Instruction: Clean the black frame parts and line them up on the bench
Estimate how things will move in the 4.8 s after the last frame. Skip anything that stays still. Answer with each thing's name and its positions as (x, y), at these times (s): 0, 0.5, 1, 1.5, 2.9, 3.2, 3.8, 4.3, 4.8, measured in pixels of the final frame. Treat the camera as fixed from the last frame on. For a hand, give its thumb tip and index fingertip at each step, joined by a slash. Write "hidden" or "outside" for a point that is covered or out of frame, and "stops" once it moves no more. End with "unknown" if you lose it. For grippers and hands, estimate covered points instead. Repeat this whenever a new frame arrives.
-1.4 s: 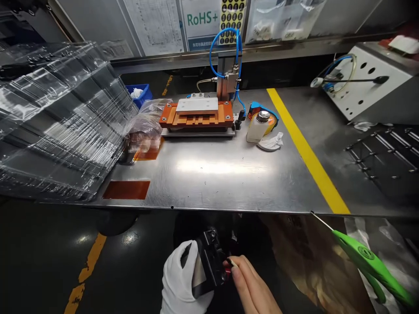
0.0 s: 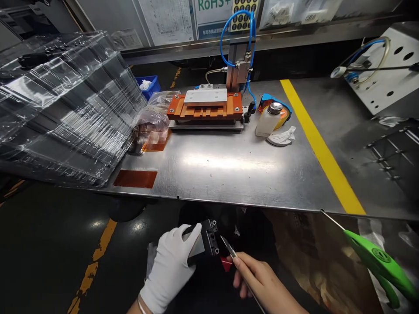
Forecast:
black plastic frame with window: (191, 247) (182, 251) (187, 252) (187, 253) (187, 253) (185, 252) (182, 252) (180, 254) (178, 249)
small metal trimming knife: (241, 270) (233, 286) (244, 255) (251, 250) (241, 283) (239, 280) (238, 278) (241, 273) hidden
left hand: (183, 253)/(200, 224) (180, 248)/(204, 227) (185, 250)/(210, 231) (186, 257)/(215, 240) (186, 257)/(209, 232) (183, 256)/(207, 230) (181, 254)/(204, 230) (179, 256)/(201, 231) (190, 258)/(189, 235)
right hand: (233, 257)/(227, 270) (220, 259)/(214, 269) (240, 257)/(232, 242) (247, 253)/(234, 241) (227, 262)/(225, 276) (226, 261)/(224, 277) (223, 259)/(223, 275) (226, 253)/(226, 272) unknown

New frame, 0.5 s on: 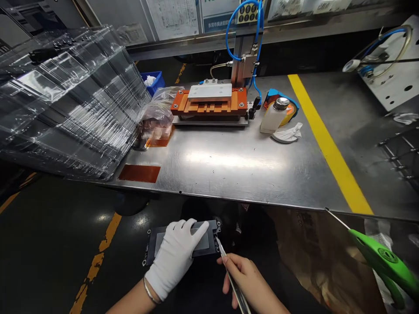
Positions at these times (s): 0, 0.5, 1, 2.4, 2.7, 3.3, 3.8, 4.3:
small metal trimming knife: (232, 278) (244, 250) (252, 245) (241, 276) (238, 273) (238, 271) (241, 267) hidden
left hand: (182, 240)/(205, 222) (187, 242)/(212, 225) (187, 249)/(216, 234) (187, 249)/(210, 226) (184, 248)/(208, 224) (182, 247)/(205, 224) (181, 248)/(203, 225) (191, 250)/(191, 228)
right hand: (220, 253)/(214, 262) (240, 251)/(233, 237) (247, 248)/(235, 236) (228, 255)/(225, 269) (226, 254)/(224, 270) (224, 252)/(224, 268) (226, 246)/(227, 265) unknown

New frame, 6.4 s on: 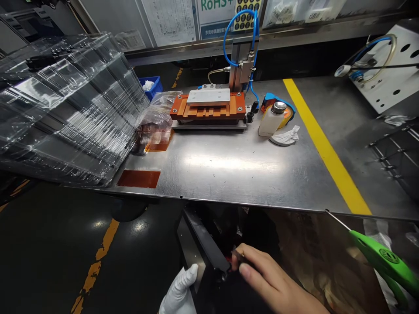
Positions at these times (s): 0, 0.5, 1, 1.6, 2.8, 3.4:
black plastic frame with window: (201, 256) (199, 259) (198, 262) (196, 254) (188, 247) (184, 245)
small metal trimming knife: (238, 256) (236, 266) (232, 249) (229, 255) (230, 234) (229, 244)
right hand: (235, 270)/(234, 275) (221, 275)/(239, 276) (227, 265)/(231, 256) (227, 263)/(233, 266) (235, 238)/(226, 245) (232, 250)/(221, 252)

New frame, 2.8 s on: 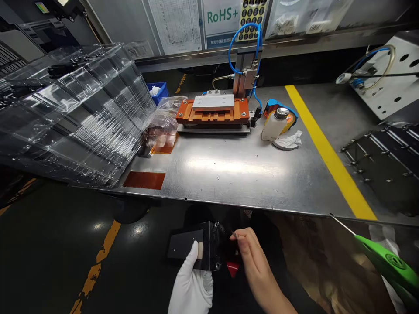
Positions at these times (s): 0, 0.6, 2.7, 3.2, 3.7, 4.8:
black plastic frame with window: (194, 247) (190, 244) hidden (170, 250) (171, 251) (183, 242)
small metal trimming knife: (235, 235) (234, 245) (228, 280) (229, 239) (257, 245) (261, 241)
left hand: (199, 240)/(212, 240) (199, 243)/(207, 233) unknown
right hand: (240, 239)/(230, 246) (237, 250)/(226, 253) (220, 256)/(212, 271) (233, 246)/(223, 241) (227, 250)/(235, 250) (225, 265)/(240, 259)

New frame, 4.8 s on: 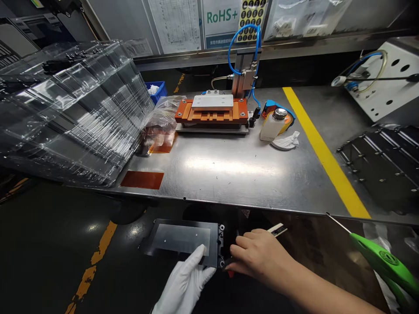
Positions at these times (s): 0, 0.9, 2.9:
black plastic frame with window: (182, 242) (170, 251) hidden
left hand: (205, 247)/(213, 243) (212, 267)/(200, 243) unknown

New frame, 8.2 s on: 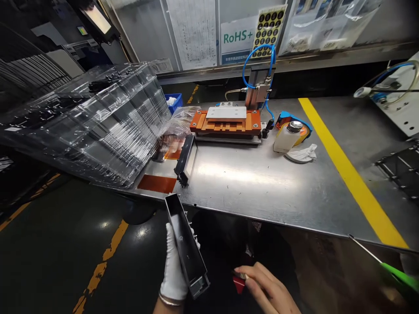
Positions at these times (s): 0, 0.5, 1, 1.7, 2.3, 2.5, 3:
small metal trimming knife: (242, 276) (228, 284) (229, 262) (223, 288) (223, 284) (237, 290) (250, 303)
black plastic frame with window: (187, 246) (197, 250) (191, 250) (200, 263) (204, 281) (216, 288) (230, 290)
left hand: (173, 223)/(186, 216) (185, 226)/(199, 223) (179, 230)/(188, 220) (186, 237)/(200, 228) (197, 254)/(206, 267) (204, 256)/(221, 266) (218, 261)/(240, 290)
right hand: (245, 280)/(235, 273) (230, 291)/(223, 282) (238, 265)/(232, 258) (225, 293)/(216, 282) (224, 289)/(218, 280) (240, 300)/(230, 290) (259, 313)/(246, 303)

